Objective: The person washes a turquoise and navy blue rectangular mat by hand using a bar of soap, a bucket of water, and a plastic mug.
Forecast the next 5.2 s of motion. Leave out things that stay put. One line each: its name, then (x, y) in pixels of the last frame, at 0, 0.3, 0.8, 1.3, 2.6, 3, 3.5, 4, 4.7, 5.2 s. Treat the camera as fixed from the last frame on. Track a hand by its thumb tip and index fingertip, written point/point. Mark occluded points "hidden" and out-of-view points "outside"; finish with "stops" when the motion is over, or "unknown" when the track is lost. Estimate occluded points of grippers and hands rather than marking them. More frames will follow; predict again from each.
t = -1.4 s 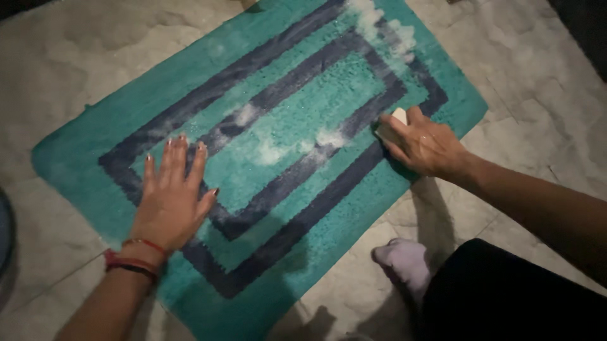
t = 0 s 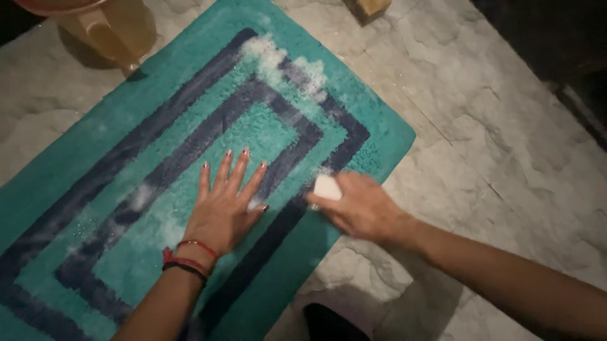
white scrub brush: (326, 190) (366, 128) (330, 155) (303, 159) (300, 96) (321, 79) (351, 107) (395, 104) (382, 130) hidden
left hand: (264, 209)/(265, 162) (268, 208)/(268, 161) (273, 217)/(263, 160) (272, 239)/(252, 157) (269, 249)/(245, 166) (270, 249)/(246, 165) (270, 244)/(246, 166) (223, 229)/(212, 186) (91, 219)/(44, 178) (62, 210)/outside
right hand: (328, 214)/(308, 199) (358, 153)/(347, 130) (327, 173)/(315, 144) (302, 177)/(284, 161) (303, 122)/(284, 89) (321, 104)/(318, 67) (346, 128)/(347, 90) (378, 109)/(385, 82) (263, 194)/(237, 152) (199, 112)/(173, 52)

